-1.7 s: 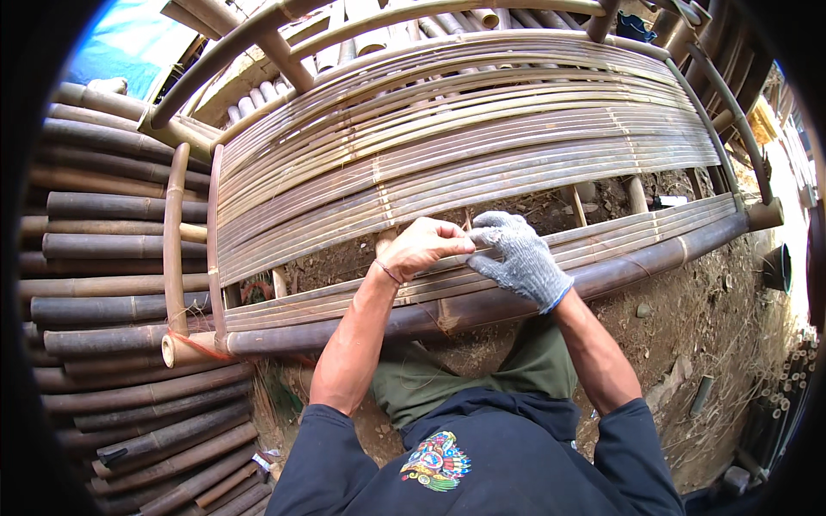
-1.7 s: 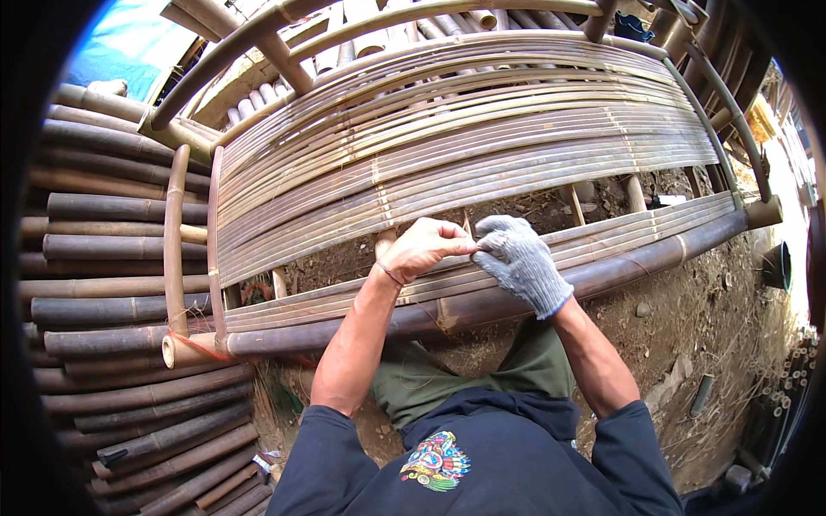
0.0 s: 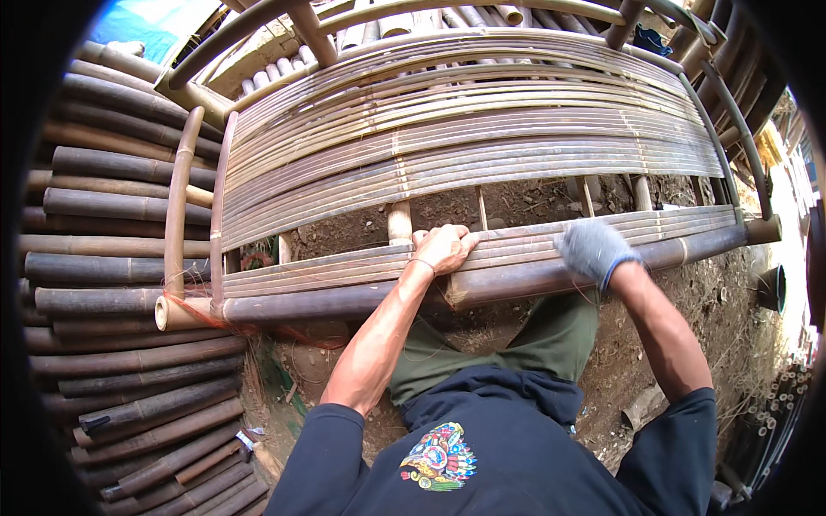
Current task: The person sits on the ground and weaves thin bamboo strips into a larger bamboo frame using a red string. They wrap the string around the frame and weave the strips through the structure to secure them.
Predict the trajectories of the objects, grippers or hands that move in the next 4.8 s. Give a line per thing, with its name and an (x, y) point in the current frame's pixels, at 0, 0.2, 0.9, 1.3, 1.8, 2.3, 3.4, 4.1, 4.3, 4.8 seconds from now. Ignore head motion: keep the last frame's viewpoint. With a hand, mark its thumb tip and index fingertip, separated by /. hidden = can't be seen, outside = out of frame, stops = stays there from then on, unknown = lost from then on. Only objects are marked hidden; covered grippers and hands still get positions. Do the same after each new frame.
thin red string: (497, 237) (505, 262) (527, 305) (633, 263) (604, 190) (569, 193) (701, 315) (606, 224) (600, 240) (611, 257)
left hand: (479, 236)/(469, 243) (480, 239)/(470, 243) (548, 228)/(563, 206) (617, 253)/(618, 245) (549, 204)/(548, 205) (566, 213)/(558, 217) (687, 317)/(677, 309) (568, 220)/(557, 224) (574, 226)/(563, 235) (579, 223)/(566, 221)
right hand: (554, 241)/(574, 250) (532, 308)/(533, 299) (559, 330)/(547, 337) (646, 351)/(678, 339) (672, 189)/(666, 193) (620, 189)/(616, 185) unknown

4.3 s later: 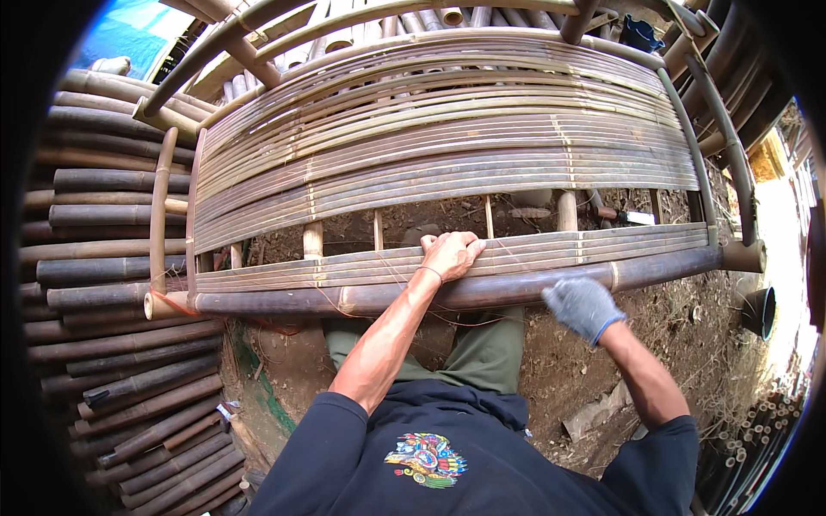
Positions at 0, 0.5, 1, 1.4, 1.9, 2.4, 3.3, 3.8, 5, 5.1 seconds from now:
thin red string: (514, 258) (518, 278) (500, 337) (576, 277) (675, 288) (711, 251) (605, 311) (690, 258) (673, 257) (668, 265)
left hand: (483, 243)/(477, 250) (488, 240)/(481, 235) (496, 232)/(470, 205) (593, 246)/(585, 214) (590, 253)/(581, 257) (696, 250)/(683, 253) (703, 299)/(692, 309) (685, 244)/(676, 236) (638, 222)/(622, 229) (643, 225)/(627, 234)
right hand: (553, 292)/(557, 297) (541, 339)/(542, 336) (630, 416)/(637, 423) (684, 283)/(695, 289) (692, 325)/(688, 318) (747, 251)/(749, 242) (684, 289)/(680, 267) (734, 270)/(727, 265) (739, 364)/(735, 359) (713, 369)/(717, 367)

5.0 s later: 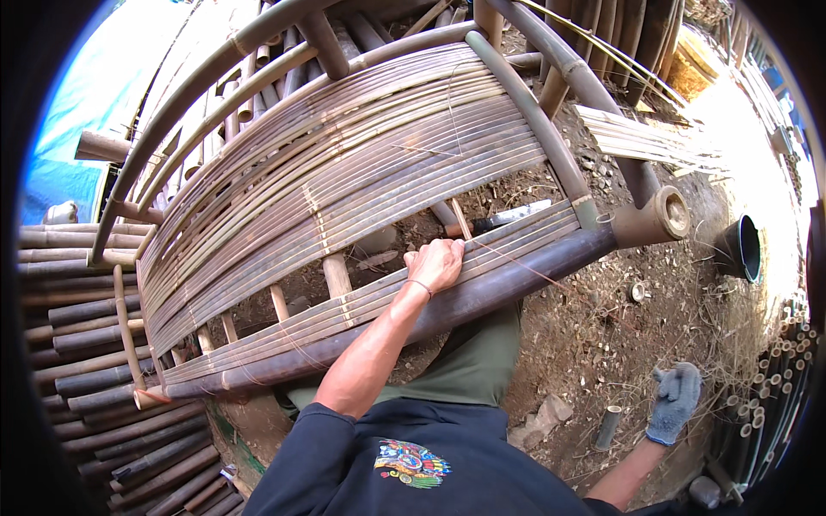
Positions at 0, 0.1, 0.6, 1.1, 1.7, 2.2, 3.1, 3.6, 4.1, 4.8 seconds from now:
thin red string: (523, 266) (531, 273) (486, 251) (494, 242) (499, 285) hidden hidden (303, 343) (560, 278) (473, 232)
left hand: (460, 240)/(452, 253) (467, 242)/(458, 256) (466, 246)/(458, 242) (470, 244)/(469, 254) (469, 248)/(466, 252) (464, 240)/(448, 258) (376, 282)/(370, 272) (442, 243)/(434, 255) (559, 281)/(561, 242) (468, 231)/(463, 235)
right hand: (681, 371)/(675, 364) (653, 375)/(664, 367) (494, 268)/(511, 254) (575, 170)/(553, 214) (520, 345)/(522, 341) (517, 219)/(525, 224) (509, 200)/(515, 200) (572, 209)/(566, 193) (731, 362)/(718, 338) (481, 224)/(483, 224)

